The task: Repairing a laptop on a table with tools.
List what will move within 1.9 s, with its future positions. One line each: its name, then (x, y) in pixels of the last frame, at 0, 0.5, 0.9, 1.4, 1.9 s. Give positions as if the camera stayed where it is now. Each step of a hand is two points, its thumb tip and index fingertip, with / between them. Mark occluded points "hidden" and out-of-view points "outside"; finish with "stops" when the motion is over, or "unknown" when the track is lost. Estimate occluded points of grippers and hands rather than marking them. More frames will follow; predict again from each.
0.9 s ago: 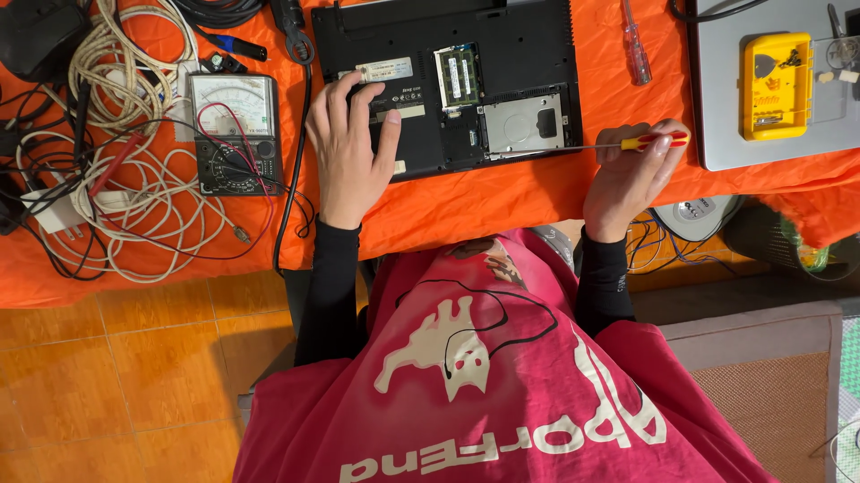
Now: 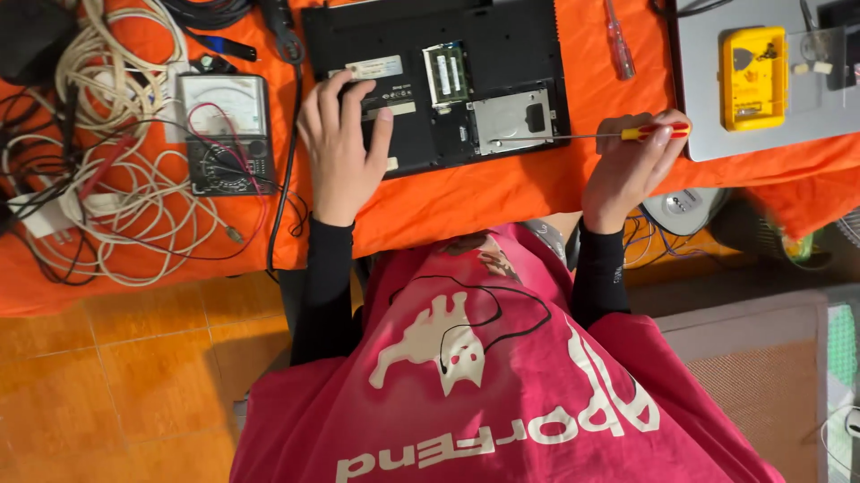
yellow and red handled screwdriver: (621, 134) (617, 138) (608, 138) (597, 143) (596, 141)
right hand: (667, 131)/(653, 127) (662, 130)/(647, 130) (653, 133)/(636, 132) (638, 134)/(624, 136) (640, 134)/(624, 130)

